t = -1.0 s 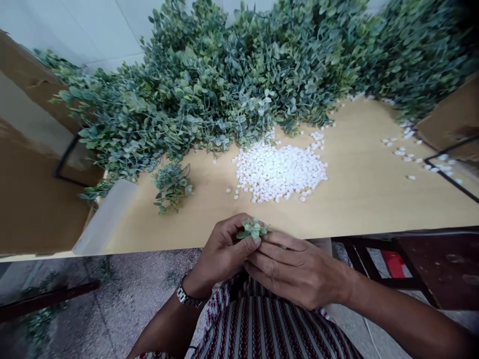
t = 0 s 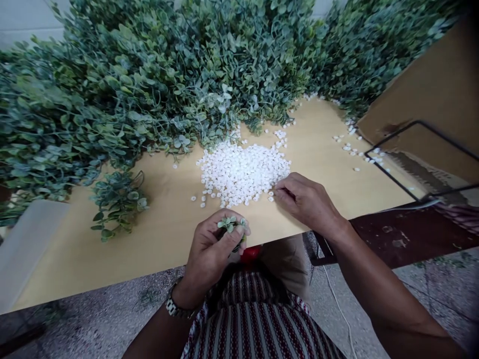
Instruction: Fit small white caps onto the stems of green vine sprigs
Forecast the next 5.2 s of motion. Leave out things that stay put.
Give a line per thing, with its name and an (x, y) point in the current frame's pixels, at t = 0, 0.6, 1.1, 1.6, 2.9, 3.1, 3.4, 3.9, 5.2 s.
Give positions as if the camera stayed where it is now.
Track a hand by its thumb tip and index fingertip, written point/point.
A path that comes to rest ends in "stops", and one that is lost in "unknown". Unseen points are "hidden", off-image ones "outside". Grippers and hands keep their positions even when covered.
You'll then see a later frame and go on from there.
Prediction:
green vine sprig: (231, 226) (246, 235) (252, 238) (251, 242) (253, 240) (254, 241) (256, 242) (254, 239) (258, 233)
small white cap: hidden (268, 234) (274, 239) (270, 240) (272, 242) (271, 243) (270, 244) (266, 241) (270, 238)
left hand: (246, 224)/(247, 229) (262, 237)/(263, 242) (263, 241)/(268, 248) (259, 241)/(266, 253) (262, 243)/(267, 252) (263, 243)/(267, 253) (262, 244)/(267, 255) (259, 239)/(263, 252) (259, 235)/(264, 242)
right hand: (280, 191)/(275, 194) (267, 232)/(268, 236) (274, 237)/(275, 240) (269, 236)/(270, 241) (272, 239)/(273, 243) (272, 239)/(273, 244) (271, 240)/(271, 245) (266, 238)/(268, 242) (277, 224)/(275, 232)

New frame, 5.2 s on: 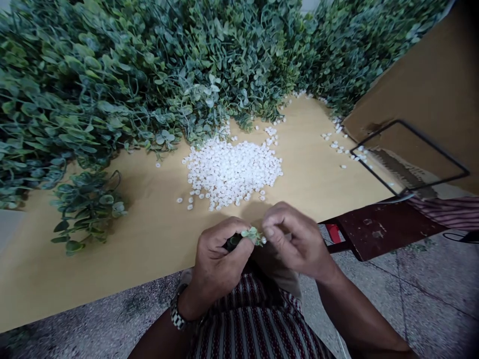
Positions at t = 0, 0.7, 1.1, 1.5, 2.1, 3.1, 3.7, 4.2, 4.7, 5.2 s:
small white cap: (263, 240) (262, 242) (263, 245) (261, 248) (260, 250) (261, 247) (264, 244) (263, 247) (262, 252) (261, 255)
small white cap: hidden (264, 232) (265, 239) (264, 242) (265, 245) hidden hidden hidden hidden hidden
small white cap: hidden hidden hidden hidden hidden hidden hidden (271, 210) (267, 237) (267, 240)
left hand: (252, 237)/(257, 245) (251, 237)/(256, 239) (252, 238)/(258, 244) (249, 241)/(256, 250) (250, 244)/(258, 255) (251, 242)/(258, 252) (253, 234)/(262, 240) (251, 234)/(256, 243) (254, 239)/(265, 246) (252, 242)/(266, 246)
right hand: (270, 225)/(269, 234) (266, 230)/(266, 236) (265, 237)/(265, 240) (265, 237)/(263, 243) (265, 239)/(265, 247) (264, 236)/(262, 242) (265, 194)/(264, 195) (273, 209)/(276, 211) (267, 235)/(268, 238) (269, 238)/(270, 239)

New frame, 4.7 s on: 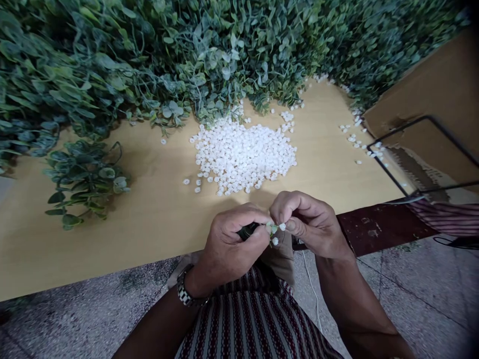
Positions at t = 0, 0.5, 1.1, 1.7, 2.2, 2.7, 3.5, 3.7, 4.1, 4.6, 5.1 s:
green vine sprig: hidden hidden hidden hidden hidden hidden (131, 178) (141, 179) (170, 158) (176, 212) (199, 235)
left hand: (266, 228)/(279, 236) (264, 230)/(280, 235) (266, 227)/(278, 237) (272, 240)/(287, 253) unknown
right hand: (282, 224)/(283, 227) (283, 227)/(284, 229) (278, 228)/(279, 231) (288, 223)/(283, 223) (256, 196)/(254, 196) (262, 198)/(260, 195) (197, 194)/(179, 169) (166, 181)/(161, 186) (205, 163)/(203, 163) (220, 267)/(199, 259) (239, 234)/(227, 220)

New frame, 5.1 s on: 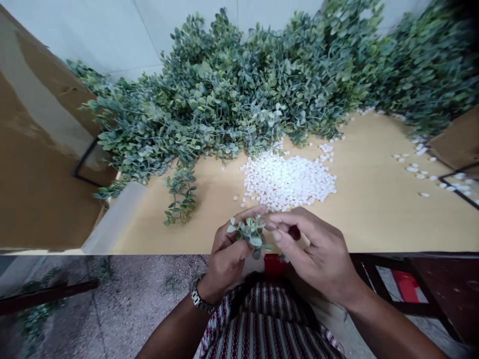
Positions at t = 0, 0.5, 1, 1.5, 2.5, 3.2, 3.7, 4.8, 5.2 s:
green vine sprig: (249, 231) (259, 237) (257, 233) (262, 231) (276, 243) (276, 241) (278, 243) (277, 239) (275, 234)
left hand: (257, 246)/(263, 212) (273, 248)/(273, 252) (275, 238)/(273, 236) (279, 234)/(277, 237) (293, 249)/(286, 264) (292, 249)/(271, 258) (291, 251)/(273, 261) (290, 248)/(277, 257) (282, 238)/(284, 240)
right hand: (278, 237)/(270, 223) (281, 238)/(274, 240) (306, 223)/(296, 224) (301, 211)/(296, 214) (302, 244)/(297, 247) (302, 244)/(299, 247) (301, 246)/(297, 251) (299, 246)/(294, 249) (293, 206)/(287, 207)

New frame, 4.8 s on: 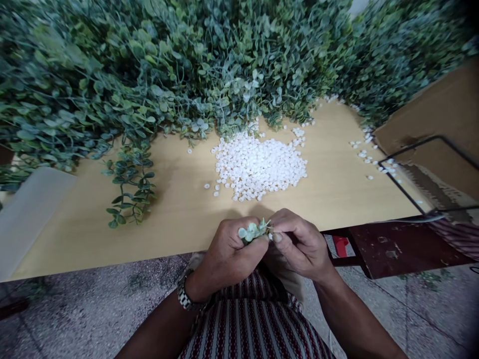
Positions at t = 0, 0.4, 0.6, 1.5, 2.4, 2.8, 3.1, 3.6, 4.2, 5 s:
green vine sprig: (254, 231) (252, 225) (248, 222) (256, 230) (257, 233) (257, 232) (258, 232) (259, 230) (262, 231) (277, 254)
left hand: (267, 239)/(254, 251) (259, 229)/(262, 232) (257, 224)/(262, 228) (267, 231)/(268, 242) (265, 236)/(268, 246) (267, 235)/(271, 245) (271, 234)/(272, 244) (261, 225)/(261, 224) (258, 217)/(263, 221) (266, 242)/(260, 263)
right hand: (277, 236)/(272, 240) (268, 193)/(262, 194) (266, 194)/(262, 197) (282, 228)/(280, 228) (279, 231)/(274, 235) (275, 231)/(273, 233) (272, 231)/(274, 231) (279, 229)/(278, 232) (286, 192)/(283, 196) (284, 234)/(283, 236)

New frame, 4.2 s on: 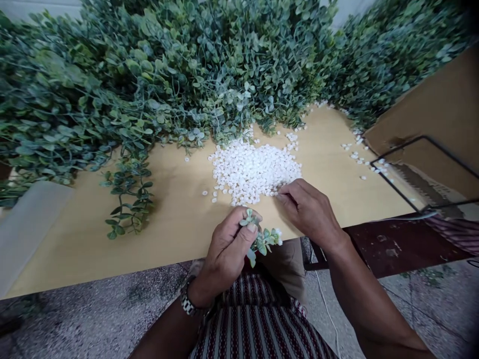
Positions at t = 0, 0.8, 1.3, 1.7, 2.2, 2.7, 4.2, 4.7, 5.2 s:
green vine sprig: (260, 236) (275, 258) (274, 262) (275, 263) (276, 265) (277, 265) hidden hidden hidden
green vine sprig: (129, 211) (129, 211) (129, 211) (129, 211) (129, 211) (129, 211) (129, 211) (131, 208) (161, 227)
small white cap: hidden (281, 240) (281, 244) (281, 247) (281, 249) (282, 251) hidden hidden hidden
left hand: (255, 222)/(260, 226) (264, 247)/(258, 269) (264, 250)/(251, 265) (263, 253)/(248, 262) (262, 255)/(249, 265) (265, 255)/(253, 267) outside (109, 197)/(137, 190) (126, 217)/(130, 208)
right hand: (282, 196)/(279, 200) (281, 238)/(280, 240) (282, 244)/(282, 245) (284, 247)/(281, 247) (283, 248)/(282, 250) (283, 251)/(283, 253) unknown

